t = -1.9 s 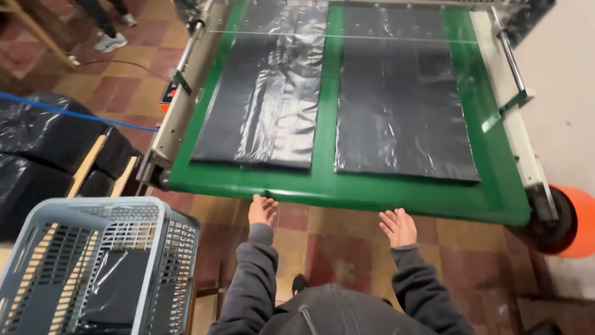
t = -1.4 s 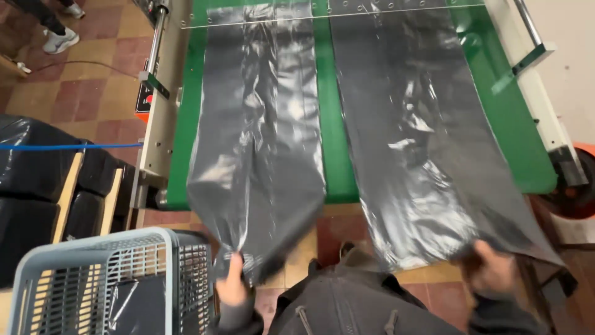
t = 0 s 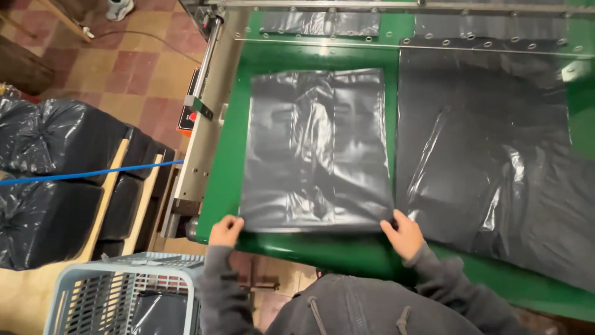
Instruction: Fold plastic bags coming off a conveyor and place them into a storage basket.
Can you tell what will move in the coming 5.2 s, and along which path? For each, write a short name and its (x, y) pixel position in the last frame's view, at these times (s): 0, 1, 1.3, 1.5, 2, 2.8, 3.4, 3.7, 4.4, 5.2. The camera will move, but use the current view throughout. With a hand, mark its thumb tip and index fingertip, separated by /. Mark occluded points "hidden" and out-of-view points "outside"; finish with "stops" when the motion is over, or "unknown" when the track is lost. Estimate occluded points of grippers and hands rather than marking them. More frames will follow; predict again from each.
narrow black plastic bag stack: (318, 152) (311, 154) (306, 178) (319, 204) (318, 215) (322, 212) (308, 196) stops
wide black plastic bag stack: (497, 158) (497, 158) (497, 158) (497, 158) (497, 158) (490, 142) (481, 136) (491, 133) (459, 111) (488, 90)
left hand: (244, 219)/(240, 224) (273, 126)/(292, 127) (229, 133)/(254, 135) (241, 174)/(246, 174) (282, 271)/(277, 268) (315, 206)/(302, 189) (427, 192)/(404, 185) (423, 191)/(403, 182) (420, 121)/(390, 120) (431, 156)/(434, 146)
right hand: (380, 223)/(387, 223) (347, 90)/(350, 82) (378, 201)/(367, 191) (383, 241)/(372, 234) (304, 273)/(292, 243) (565, 229)/(585, 227) (577, 175)/(573, 178) (581, 177)/(579, 176) (519, 61)/(526, 56) (568, 177)/(580, 160)

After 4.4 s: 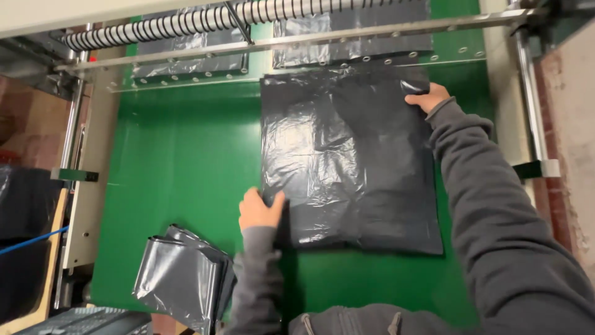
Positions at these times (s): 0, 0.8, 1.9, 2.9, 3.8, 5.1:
narrow black plastic bag stack: (181, 277) (181, 277) (181, 277) (181, 277) (181, 277) (265, 276)
wide black plastic bag stack: (349, 160) (357, 153) (367, 204) (400, 250) (422, 248) (267, 258)
left hand: (282, 196)/(257, 193) (283, 244)/(285, 234) (281, 157)/(317, 163) (358, 255)/(373, 262) (235, 317)/(225, 288) (209, 276)/(205, 268)
right hand: (405, 99)/(415, 89) (438, 248)/(455, 224) (418, 178)/(414, 164) (417, 318)/(409, 305) (461, 281)/(464, 272) (267, 300)/(274, 266)

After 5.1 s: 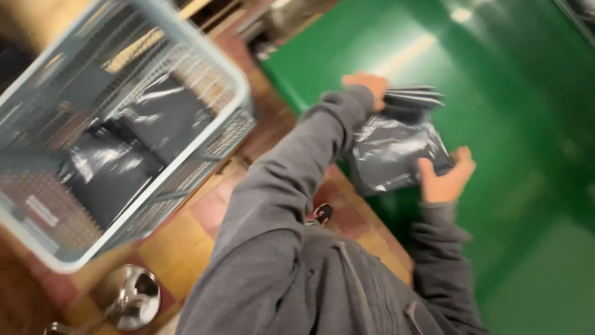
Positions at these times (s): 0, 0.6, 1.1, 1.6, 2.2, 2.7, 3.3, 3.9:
narrow black plastic bag stack: (395, 149) (87, 202) (92, 195) hidden hidden hidden hidden hidden
wide black plastic bag stack: (398, 140) (61, 198) (77, 189) (135, 157) hidden hidden hidden hidden
narrow black plastic bag stack: (399, 98) (399, 98) (399, 98) (399, 98) (406, 86) (384, 131) (442, 78) (426, 102)
wide black plastic bag stack: outside outside outside outside (523, 276) (521, 264) (584, 234) (584, 234)
left hand: (377, 105)/(374, 97) (1, 152)/outside (75, 172)/(31, 162) (305, 184)/(311, 190) (323, 168)/(337, 166) (285, 195)/(292, 190) (424, 38)/(419, 11) (364, 84)/(355, 70)
right hand: (419, 163)/(454, 149) (106, 202)/(95, 189) (136, 216)/(140, 218) (424, 328)/(429, 308) outside outside (442, 165)/(438, 167) (482, 159)/(493, 165)

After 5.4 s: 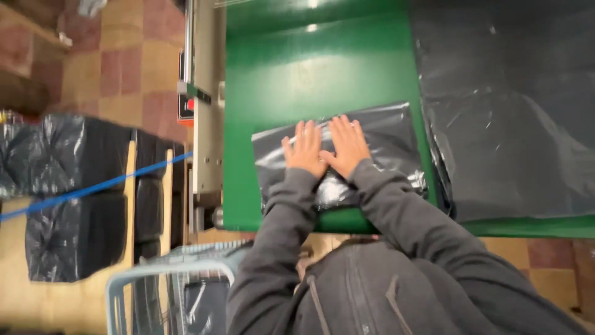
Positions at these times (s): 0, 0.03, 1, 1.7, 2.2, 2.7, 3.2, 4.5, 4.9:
narrow black plastic bag stack: (337, 156) (335, 158) (325, 189) (329, 152) stops
wide black plastic bag stack: (511, 112) (511, 112) (511, 112) (489, 101) (502, 77) (486, 47) (501, 26) (505, 88) (512, 100)
left hand: (323, 156)/(317, 128) (319, 157)/(307, 130) (277, 200)/(279, 195) (418, 176)/(399, 172) (441, 96)/(432, 61) (373, 34)/(361, 35) (421, 122)/(409, 131) (377, 71)/(390, 79) (480, 85)/(475, 64)
right hand: (320, 152)/(332, 120) (326, 149)/(341, 115) (366, 209)/(354, 212) (579, 142)/outside (535, 69)/(541, 25) outside outside (563, 94)/(551, 98) (506, 83)/(506, 62)

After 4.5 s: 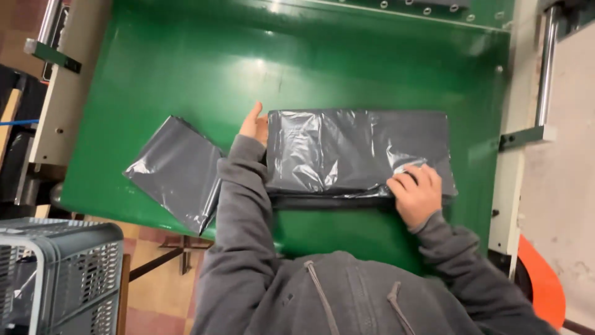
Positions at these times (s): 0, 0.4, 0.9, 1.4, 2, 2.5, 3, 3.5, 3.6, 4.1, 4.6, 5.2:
narrow black plastic bag stack: (178, 174) (178, 174) (178, 174) (178, 174) (178, 174) (266, 189) (215, 263) (87, 315) (98, 306) hidden hidden hidden
wide black plastic bag stack: (359, 156) (359, 166) (362, 171) (393, 174) (420, 190) (278, 168) (248, 227) (101, 298) (112, 290) (87, 270) stops
narrow black plastic bag stack: outside outside outside outside outside outside outside outside outside outside (209, 165) (172, 224)
wide black plastic bag stack: outside outside outside outside outside outside outside outside outside outside (405, 188) (407, 198)
left hand: (262, 101)/(280, 111) (348, 144)/(345, 123) (318, 224)/(313, 197) (338, 147)/(337, 160) (375, 200)/(370, 189) (219, 172)/(204, 165) (168, 269)/(149, 260) outside outside (205, 272)/(211, 265) (178, 256)/(180, 256) (144, 225)/(155, 213)
right hand: (395, 179)/(389, 179) (359, 152)/(361, 132) (398, 189)/(412, 164) (419, 228)/(411, 213) (432, 216)/(434, 206) (300, 198)/(311, 183) (253, 228)/(247, 215) (78, 308)/(75, 292) (89, 296)/(88, 279) (304, 275)/(303, 266) (381, 308)/(375, 305) (464, 278)/(440, 214)

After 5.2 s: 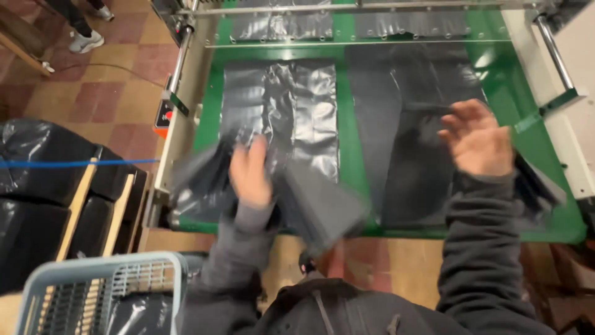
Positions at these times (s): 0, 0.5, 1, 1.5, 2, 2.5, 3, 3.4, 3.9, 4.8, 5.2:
narrow black plastic bag stack: (274, 154) (284, 131) (285, 127) (286, 129) (278, 124) (277, 143) (282, 148) (298, 184) (283, 176) (267, 166) (267, 166)
wide black plastic bag stack: (437, 140) (417, 125) (417, 125) (417, 125) (417, 125) (417, 125) (417, 125) (417, 125) (417, 125) (421, 100) (396, 83)
left hand: (257, 150)/(259, 150) (221, 158)/(206, 166) (225, 184)/(222, 193) (220, 118)/(216, 118) (236, 101)/(255, 106) (228, 139)/(212, 136) (241, 188)/(237, 190) (265, 177)/(277, 180) (265, 161)/(254, 149) (330, 113)/(353, 115) (349, 142)/(342, 142)
right hand: (501, 135)/(467, 107) (342, 171)/(348, 165) (349, 163)/(356, 152) (312, 71)/(318, 49) (303, 75)/(303, 63) (317, 157)/(313, 157) (298, 185)/(291, 166) (318, 212)/(303, 209) (397, 171)/(398, 155) (440, 74)/(433, 69) (398, 31)/(399, 28)

